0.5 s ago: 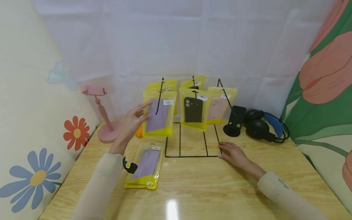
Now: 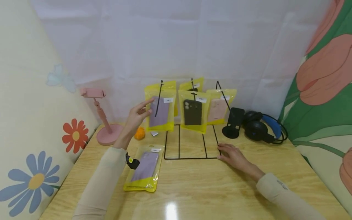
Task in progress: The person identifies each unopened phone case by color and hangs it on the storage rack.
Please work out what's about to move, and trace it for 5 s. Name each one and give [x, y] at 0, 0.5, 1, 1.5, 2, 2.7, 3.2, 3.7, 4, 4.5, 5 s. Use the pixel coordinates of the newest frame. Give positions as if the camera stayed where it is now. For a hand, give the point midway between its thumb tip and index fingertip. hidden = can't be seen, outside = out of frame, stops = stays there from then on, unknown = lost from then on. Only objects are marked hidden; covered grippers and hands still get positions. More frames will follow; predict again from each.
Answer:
purple phone cases in yellow packaging: [145, 167] [145, 167] [145, 167] [145, 167] [150, 168] [146, 166] [147, 159] [155, 148] [155, 144] [155, 138] [159, 127]
left hand: [143, 105] [139, 111] [130, 146] [136, 161] [139, 162] [134, 157] [133, 151] [135, 146] [134, 142] [137, 136] [141, 124]

